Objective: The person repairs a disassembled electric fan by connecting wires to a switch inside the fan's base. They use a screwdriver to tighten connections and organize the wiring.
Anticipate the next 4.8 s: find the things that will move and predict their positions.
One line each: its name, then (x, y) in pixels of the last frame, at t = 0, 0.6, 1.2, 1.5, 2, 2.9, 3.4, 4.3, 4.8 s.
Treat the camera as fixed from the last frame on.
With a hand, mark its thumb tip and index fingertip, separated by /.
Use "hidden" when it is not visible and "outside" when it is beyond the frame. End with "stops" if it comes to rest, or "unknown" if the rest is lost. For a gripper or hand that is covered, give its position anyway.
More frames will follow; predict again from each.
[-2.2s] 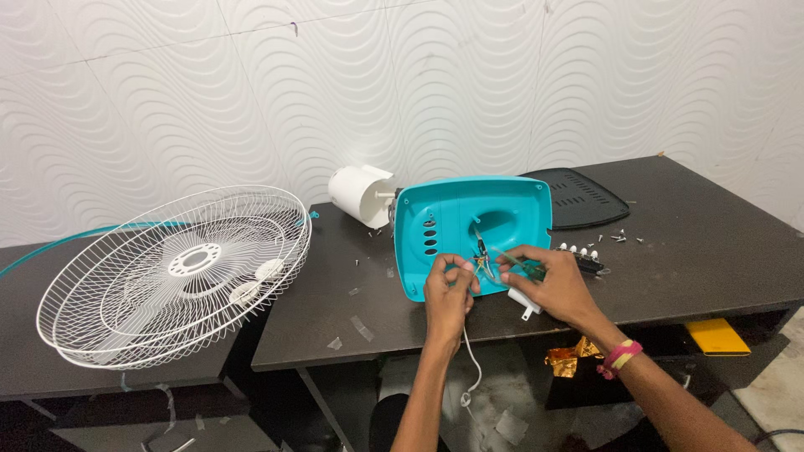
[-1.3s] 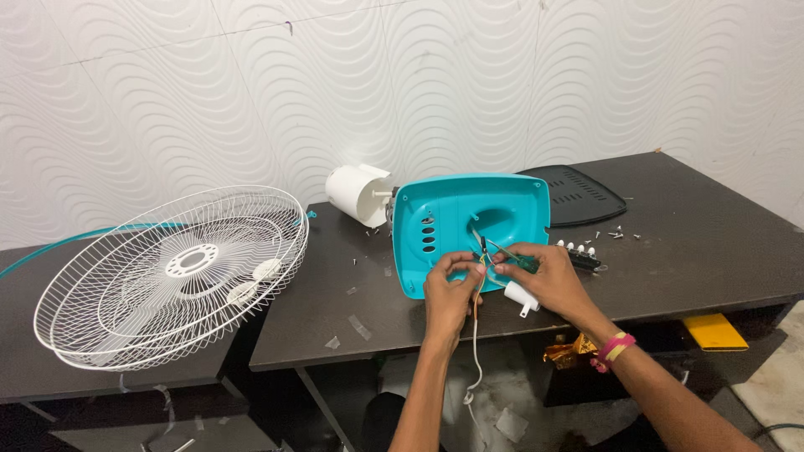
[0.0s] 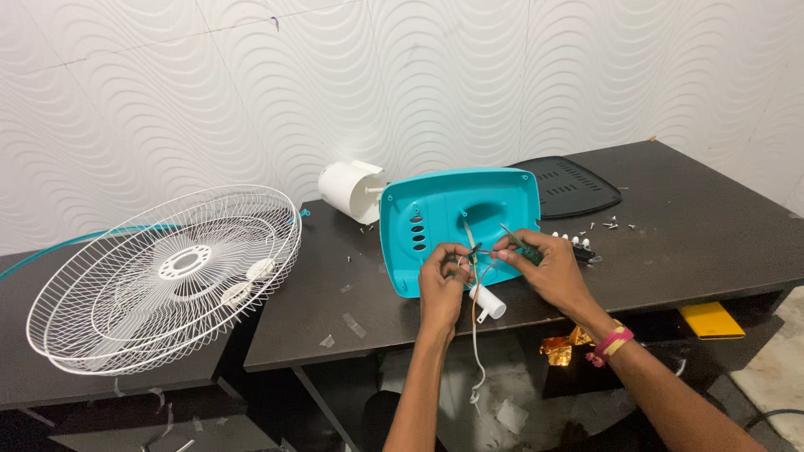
green-handled screwdriver: (525, 247) (522, 245) (518, 249) (510, 258) (512, 255) (517, 253) (513, 253) (516, 248) (521, 244)
left hand: (469, 264)/(471, 253) (470, 258)/(465, 250) (473, 264)/(466, 250) (475, 268)/(470, 248) (476, 267)/(473, 253) (468, 271)/(463, 261) (494, 268)/(481, 256) (475, 264)/(471, 258) (463, 259)/(464, 253)
right hand: (501, 255)/(497, 249) (503, 251)/(499, 246) (495, 264)/(497, 251) (494, 268)/(497, 262) (495, 271)/(502, 261) (503, 267)/(505, 249) (498, 270)/(501, 252) (497, 262)/(495, 255) (500, 254)/(499, 248)

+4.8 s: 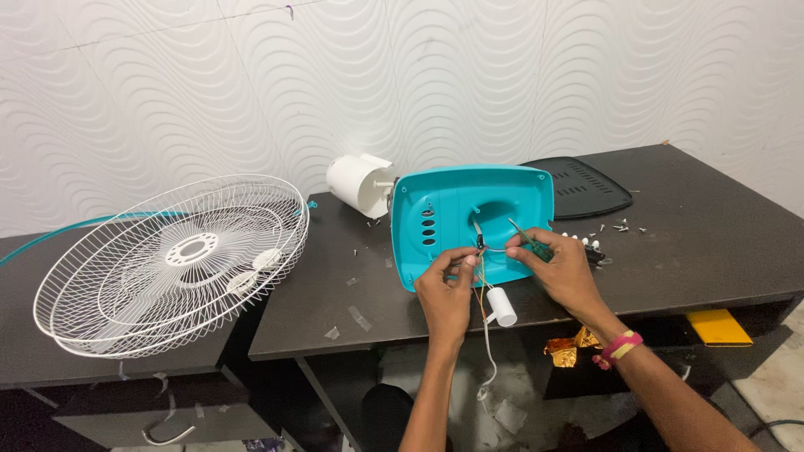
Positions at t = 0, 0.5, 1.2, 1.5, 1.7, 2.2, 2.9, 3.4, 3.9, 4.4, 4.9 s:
green-handled screwdriver: (533, 244) (531, 244) (530, 248) (529, 246) (528, 251) (534, 249) (505, 233) (494, 235) (479, 228) stops
wire bundle with white capacitor: (486, 280) (487, 281) (486, 280) (483, 279) (484, 280) (503, 291) (497, 276) (493, 274) (485, 272) (477, 277) (474, 279)
left hand: (474, 256)/(475, 250) (481, 266)/(474, 241) (481, 255)/(476, 255) (461, 256)/(455, 256) (462, 254)/(457, 255) (499, 264)/(506, 234) (480, 252)/(479, 243) (471, 248)/(468, 243) (459, 238)/(458, 237) (455, 239)/(457, 239) (447, 237)/(451, 239)
right hand: (511, 252)/(510, 247) (509, 253)/(506, 251) (506, 257)/(505, 255) (508, 256)/(505, 253) (503, 269)/(502, 249) (508, 262)/(512, 245) (485, 241)/(503, 218) (472, 247)/(470, 238) (465, 236)/(465, 237) (469, 245)/(470, 243) (474, 248)/(474, 250)

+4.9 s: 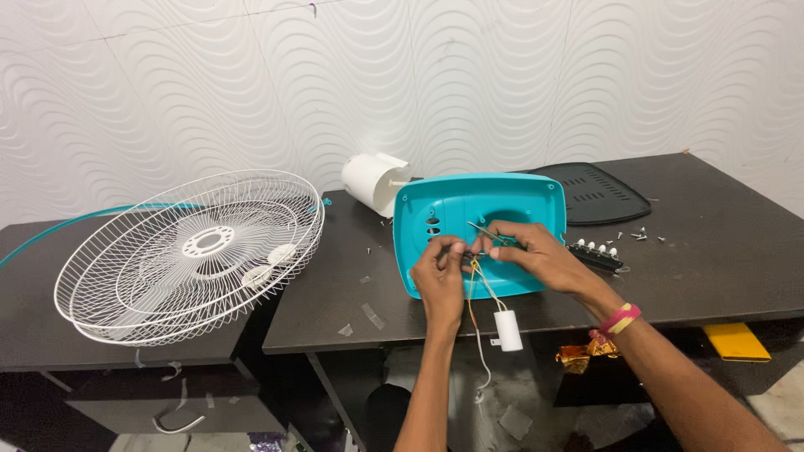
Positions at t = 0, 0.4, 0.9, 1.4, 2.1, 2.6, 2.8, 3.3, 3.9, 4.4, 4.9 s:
green-handled screwdriver: (498, 237) (513, 229) (543, 203) (517, 232) (520, 240) (531, 234) (564, 221) (521, 255) (540, 237) (588, 230) (604, 267)
left hand: (461, 241)/(465, 244) (466, 244)/(463, 240) (460, 243)/(462, 244) (462, 242)/(466, 243) (466, 243)/(470, 251) (455, 240)/(458, 247) (439, 239)/(443, 248) (459, 242)/(461, 246) (455, 246)/(455, 244) stops
right hand: (489, 254)/(488, 255) (493, 244)/(491, 236) (504, 219)/(509, 211) (494, 248)/(501, 241) (493, 255)/(503, 249) (509, 241)/(517, 245) (537, 223)/(537, 231) (495, 273)/(498, 265) (505, 254)/(511, 251) (552, 237)/(556, 237) (588, 276)/(595, 276)

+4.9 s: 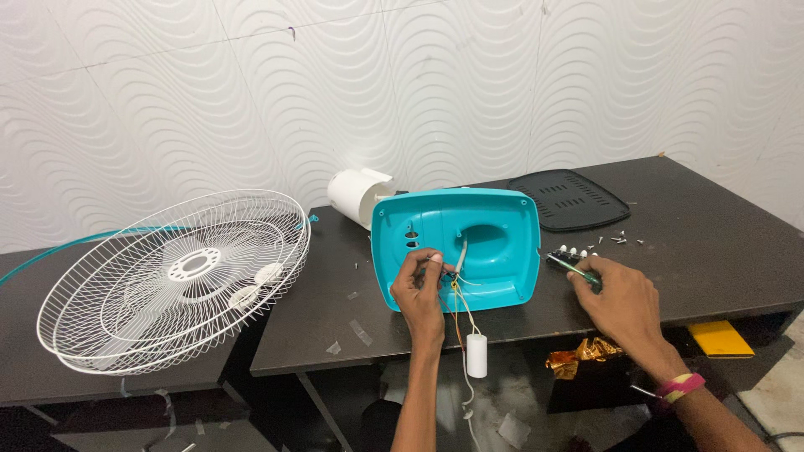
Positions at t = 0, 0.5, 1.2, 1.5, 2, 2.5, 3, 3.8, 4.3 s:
green-handled screwdriver: (578, 271) (575, 288) stops
black switch block with white buttons: (572, 259) (572, 259) (577, 253) (597, 227) (527, 273) (463, 262) (452, 268) (451, 293) (433, 304)
left hand: (437, 255)/(443, 257) (435, 251)/(442, 259) (450, 265)/(462, 264) (460, 273)/(467, 268) (474, 277)/(473, 272) (460, 257)/(463, 260) (465, 259)/(464, 259) (461, 261)/(462, 265) (465, 263)/(468, 267)
right hand: (573, 278)/(580, 277) (565, 275)/(575, 266) (576, 265)/(575, 249) (613, 241)/(616, 229) (549, 285)/(547, 273) (501, 269)/(502, 254) (496, 272)/(493, 259) (492, 274)/(492, 263) (476, 267)/(473, 258)

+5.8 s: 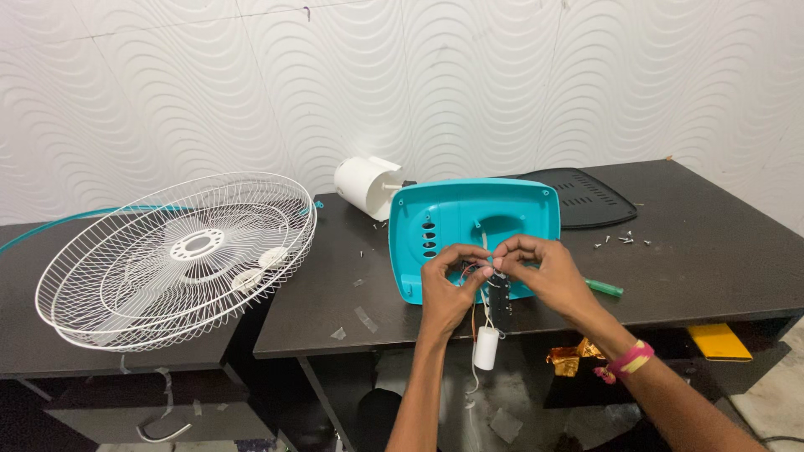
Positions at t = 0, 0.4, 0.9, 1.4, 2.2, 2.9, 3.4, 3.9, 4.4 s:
black switch block with white buttons: (499, 296) (500, 299) (502, 304) (508, 300) (511, 279) (517, 284) (520, 280) (519, 273) (517, 269)
wire bundle with white capacitor: (485, 303) (486, 304) (486, 303) (488, 305) (489, 310) (493, 322) (495, 322) (492, 311) (490, 307)
left hand: (493, 271)/(486, 257) (492, 270)/(483, 260) (488, 269)/(485, 263) (493, 267)/(492, 260) (493, 269)/(494, 260) (491, 276)/(500, 261) (492, 271)/(498, 264) (491, 265)/(490, 265) (485, 267)/(481, 273)
right hand: (499, 262)/(497, 262) (501, 266)/(499, 261) (491, 275)/(497, 269) (497, 273)/(496, 272) (501, 289)/(506, 260) (514, 285)/(509, 259) (512, 284)/(510, 254) (510, 281)/(509, 247) (505, 281)/(505, 245)

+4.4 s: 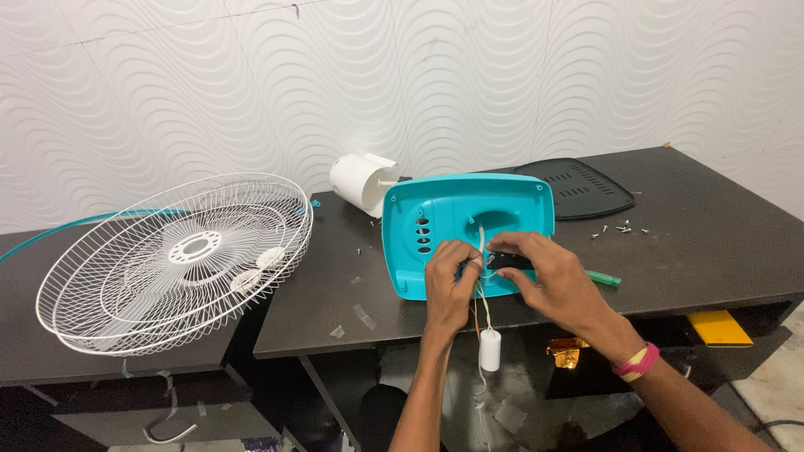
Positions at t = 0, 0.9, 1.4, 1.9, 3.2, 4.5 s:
black switch block with white buttons: (510, 262) (505, 258) (506, 257) (505, 257) (499, 254) (495, 252)
left hand: (479, 261)/(475, 268) (477, 260)/(478, 272) (478, 252)/(474, 257) (491, 262)/(477, 254) (479, 261)/(476, 259) (472, 248)/(475, 239)
right hand: (499, 275)/(497, 239) (501, 271)/(490, 232) (499, 270)/(493, 225) (495, 269)/(495, 229) (490, 260)/(492, 234) (486, 261)/(487, 232)

